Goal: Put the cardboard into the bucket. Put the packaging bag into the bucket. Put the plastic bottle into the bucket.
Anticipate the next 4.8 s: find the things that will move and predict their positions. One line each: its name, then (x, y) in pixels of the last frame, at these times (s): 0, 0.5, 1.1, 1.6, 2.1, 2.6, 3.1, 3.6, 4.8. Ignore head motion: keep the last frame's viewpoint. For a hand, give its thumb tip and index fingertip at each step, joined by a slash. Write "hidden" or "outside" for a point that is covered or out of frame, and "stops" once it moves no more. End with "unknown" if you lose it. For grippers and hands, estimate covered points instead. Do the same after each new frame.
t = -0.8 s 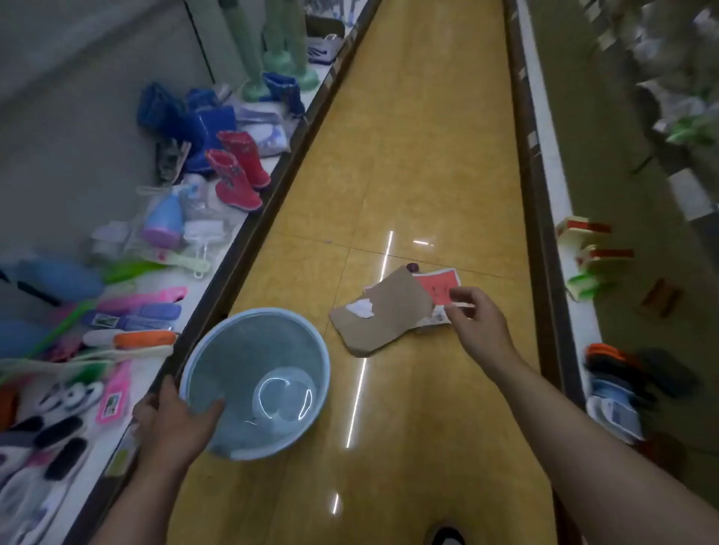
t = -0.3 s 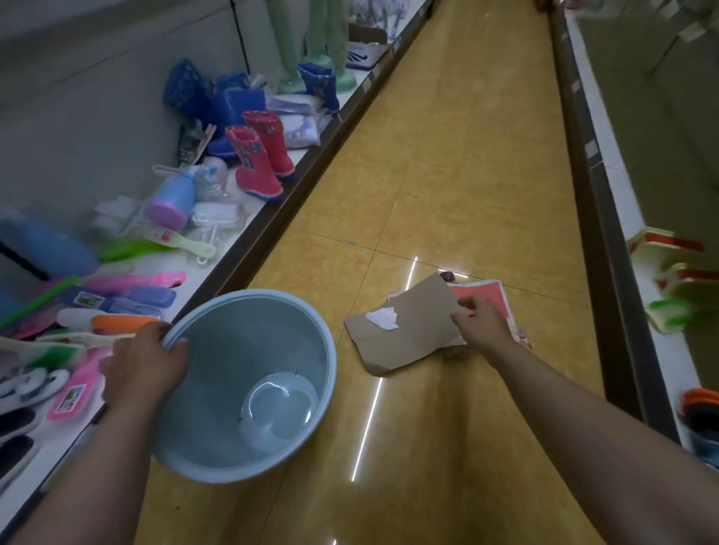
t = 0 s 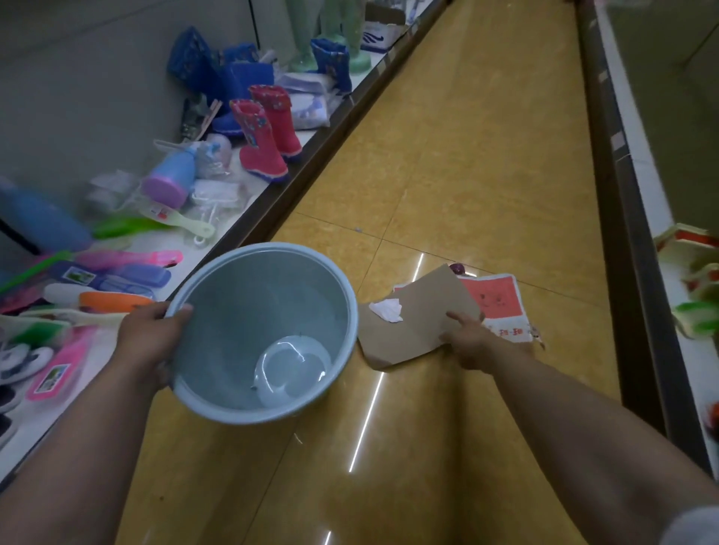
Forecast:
light blue plastic bucket: (263, 334) (299, 298) (315, 289) (312, 290) (306, 289) (304, 286) (303, 288) hidden (304, 291)
brown cardboard piece: (419, 318) (425, 313) (481, 293) (321, 264) (351, 299) stops
red and white packaging bag: (495, 306) (495, 306) (495, 306) (495, 306) (457, 306) (472, 308) (466, 236) (274, 259) (304, 308)
clear plastic bottle with purple cap: (457, 270) (457, 270) (457, 270) (457, 270) (457, 270) (457, 270) (457, 270) (457, 270) (453, 303)
left hand: (192, 303)/(195, 304) (226, 295)/(233, 293) (241, 295)/(248, 286) (240, 295)/(248, 284) (229, 294)/(243, 284) (230, 293)/(243, 284) (232, 293)/(243, 282) (227, 308)/(235, 297) (233, 300)/(243, 286)
right hand: (445, 336)/(447, 312) (425, 340)/(423, 335) (523, 270)/(510, 256) (364, 286)/(347, 266) (456, 305)/(452, 292) (462, 322)/(466, 328) (505, 185)/(532, 112) (324, 255)/(302, 235) (453, 321)/(479, 307)

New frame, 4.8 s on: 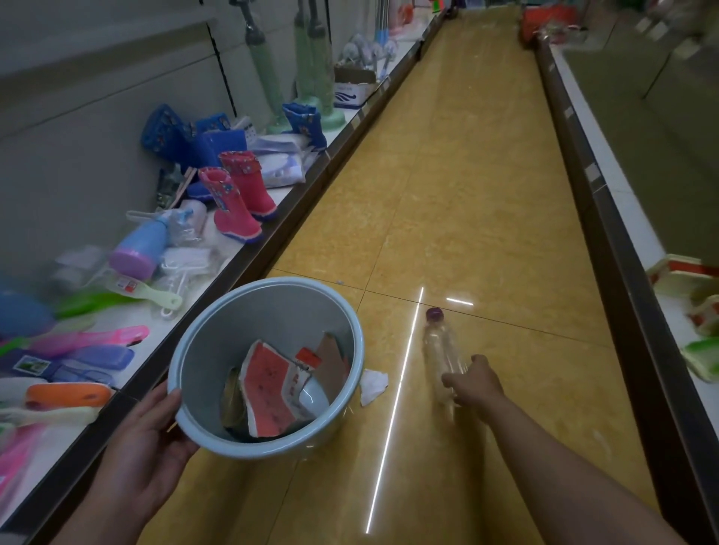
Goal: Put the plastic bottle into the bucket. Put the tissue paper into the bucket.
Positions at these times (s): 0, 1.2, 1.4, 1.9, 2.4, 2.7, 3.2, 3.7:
light blue plastic bucket: (267, 369) (274, 350) (272, 350) (249, 341) (253, 340) (254, 340) (256, 346) (268, 361)
clear plastic bottle with purple cap: (443, 357) (280, 366) (280, 372) (291, 351) (291, 351) (291, 351) (291, 351) hidden
white tissue paper: (373, 385) (373, 385) (373, 385) (373, 385) (368, 383) (387, 370) (336, 255) (235, 382)
left hand: (183, 390)/(198, 370) (196, 372)/(201, 356) (194, 371)/(204, 354) (174, 367)/(187, 351) (178, 365)/(197, 352) (181, 366)/(197, 353) (182, 370)/(177, 349) (191, 382)/(184, 362)
right hand: (442, 381)/(471, 361) (311, 375)/(303, 344) (307, 372)/(311, 357) (385, 362)/(381, 335) (366, 415)/(358, 383) (394, 388)/(385, 375) (343, 264)/(348, 249) (270, 361)/(261, 338)

